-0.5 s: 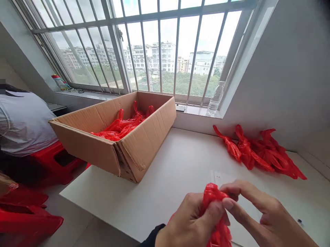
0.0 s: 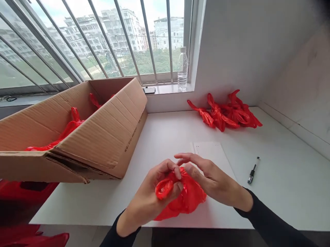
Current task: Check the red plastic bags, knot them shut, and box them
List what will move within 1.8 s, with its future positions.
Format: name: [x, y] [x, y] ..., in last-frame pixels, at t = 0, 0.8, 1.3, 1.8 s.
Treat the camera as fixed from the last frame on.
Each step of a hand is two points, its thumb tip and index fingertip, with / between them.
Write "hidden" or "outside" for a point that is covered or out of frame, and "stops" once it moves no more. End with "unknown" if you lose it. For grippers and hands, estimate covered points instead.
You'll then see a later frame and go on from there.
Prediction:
red plastic bag: [181, 194] [189, 185] [186, 183] [180, 189]
left hand: [182, 182]/[178, 179] [167, 184]/[175, 164] [165, 192]/[167, 171] [179, 192]/[182, 173]
right hand: [187, 166]/[177, 164] [195, 159]/[195, 165] [210, 158]/[207, 166] [183, 190]/[182, 189]

